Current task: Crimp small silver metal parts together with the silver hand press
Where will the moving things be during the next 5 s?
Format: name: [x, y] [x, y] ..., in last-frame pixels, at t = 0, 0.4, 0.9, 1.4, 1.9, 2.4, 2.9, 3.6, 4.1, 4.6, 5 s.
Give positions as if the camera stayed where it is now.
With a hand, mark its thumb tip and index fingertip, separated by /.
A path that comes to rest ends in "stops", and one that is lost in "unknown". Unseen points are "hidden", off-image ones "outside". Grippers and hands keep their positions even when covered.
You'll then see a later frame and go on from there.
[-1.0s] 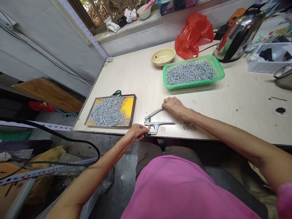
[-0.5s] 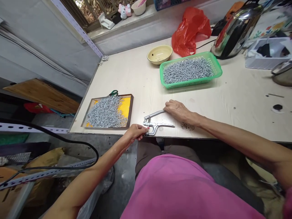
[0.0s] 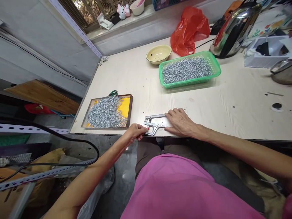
silver hand press pliers: [155, 125] [155, 119] [153, 117] [146, 119] [146, 122] [145, 123] [145, 123] [149, 121] [149, 122] stops
small silver metal part: [148, 128] hidden hidden hidden hidden [157, 84] hidden hidden hidden hidden hidden
left hand: [149, 129]/[145, 134] [155, 126]/[155, 115] [154, 120]/[152, 119] [164, 127]/[163, 118] [170, 131]/[168, 122] [140, 118]/[143, 115] [126, 111]/[128, 113] [144, 125]/[143, 128] [147, 127]/[143, 131] [148, 130]/[144, 134] [147, 129]/[145, 133]
right hand: [166, 128]/[167, 119] [160, 122]/[159, 115] [156, 118]/[159, 118] [157, 109]/[158, 109] [144, 126]/[144, 126] [149, 86]/[147, 86] [161, 108]/[159, 106] [156, 122]/[159, 122] [156, 123]/[158, 123] [159, 126]/[153, 109] [158, 124]/[157, 114]

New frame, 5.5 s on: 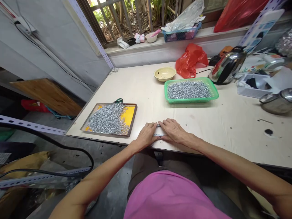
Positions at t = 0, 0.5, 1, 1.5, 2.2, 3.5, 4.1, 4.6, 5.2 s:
silver hand press pliers: [158, 131] [158, 127] [150, 128] [150, 132] [151, 132] [152, 131] [152, 132] [152, 134] [153, 134]
left hand: [159, 137]/[160, 126] [158, 129]/[156, 127] [166, 137]/[165, 128] [173, 141]/[170, 130] [125, 119]/[124, 119] [146, 134]/[144, 134] [148, 138]/[144, 137] [150, 140]/[144, 138] [150, 140]/[145, 139]
right hand: [162, 137]/[160, 125] [161, 127]/[161, 127] [161, 120]/[160, 118] unknown

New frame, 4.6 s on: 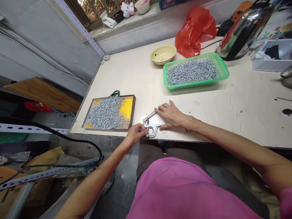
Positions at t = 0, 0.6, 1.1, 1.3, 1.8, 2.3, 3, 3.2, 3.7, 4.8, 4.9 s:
silver hand press pliers: [153, 125] [153, 126] [155, 124] [159, 123] [162, 120] [160, 121] [152, 124] [151, 125] [153, 127] [155, 122] [156, 122]
left hand: [151, 132]/[145, 131] [151, 132]/[146, 132] [152, 130]/[151, 125] [159, 130]/[160, 118] [162, 127]/[161, 117] [161, 123]/[159, 121] [177, 138]/[175, 127] [177, 138]/[174, 128] [176, 136]/[176, 127] [127, 114]/[128, 116] [135, 119]/[136, 120]
right hand: [160, 129]/[155, 111] [161, 129]/[157, 113] [161, 127]/[157, 116] [161, 128]/[157, 114] [165, 126]/[165, 118] [163, 121]/[164, 121] [162, 108]/[164, 108] [153, 118]/[152, 117] [140, 127]/[141, 128] [164, 125]/[162, 124] [164, 125]/[162, 124]

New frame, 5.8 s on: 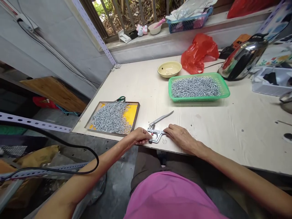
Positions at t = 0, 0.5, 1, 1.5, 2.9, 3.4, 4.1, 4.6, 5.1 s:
silver hand press pliers: [157, 131] [160, 141] [158, 136] [159, 136] [165, 136] [156, 134] [156, 135] [159, 135] [159, 132]
small silver metal part: [151, 137] [154, 146] [153, 141] [153, 141] hidden hidden hidden hidden hidden
left hand: [156, 138]/[150, 141] [154, 147]/[151, 148] [157, 144]/[150, 146] [158, 143]/[151, 145] [167, 139]/[165, 134] [172, 146]/[173, 137] [179, 153]/[176, 144] [183, 150]/[180, 138] [181, 149]/[180, 136]
right hand: [168, 135]/[167, 136] [169, 141]/[164, 140] [171, 142]/[164, 121] [170, 140]/[166, 121] [170, 136]/[173, 138] [172, 127]/[171, 125] [150, 142]/[151, 141] [149, 136]/[151, 137] [146, 132]/[146, 133]

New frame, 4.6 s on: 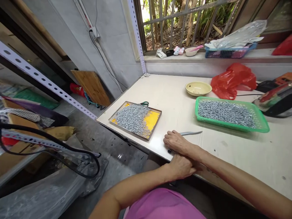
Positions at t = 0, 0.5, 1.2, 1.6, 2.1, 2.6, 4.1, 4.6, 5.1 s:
silver hand press pliers: [176, 145] [177, 141] [179, 144] [179, 142] [180, 142] [180, 143] [182, 144] [183, 139] [178, 134]
left hand: [201, 169]/[198, 154] [199, 166]/[200, 152] [157, 114]/[157, 118] [156, 115]/[157, 117] [173, 142]/[170, 143] [175, 146]/[170, 146] [180, 152]/[183, 142] [187, 144]/[187, 133] unknown
right hand: [166, 142]/[167, 144] [164, 138]/[163, 139] [212, 127]/[211, 126] [196, 153]/[191, 152] [196, 151]/[193, 152] [196, 150]/[193, 151] [187, 150]/[185, 136] [184, 147]/[188, 134] [180, 138]/[186, 137]

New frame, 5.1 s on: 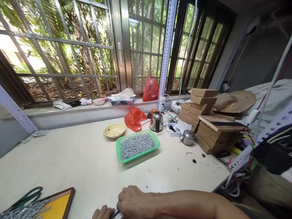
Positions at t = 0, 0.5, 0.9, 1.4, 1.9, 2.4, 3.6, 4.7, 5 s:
silver hand press pliers: [116, 215] [115, 216] outside outside outside outside outside outside outside
right hand: outside/[125, 210] outside/[123, 205] [128, 190]/[129, 189] outside [119, 165]/[118, 160] [135, 192]/[133, 186] outside outside/[116, 206] outside/[123, 215]

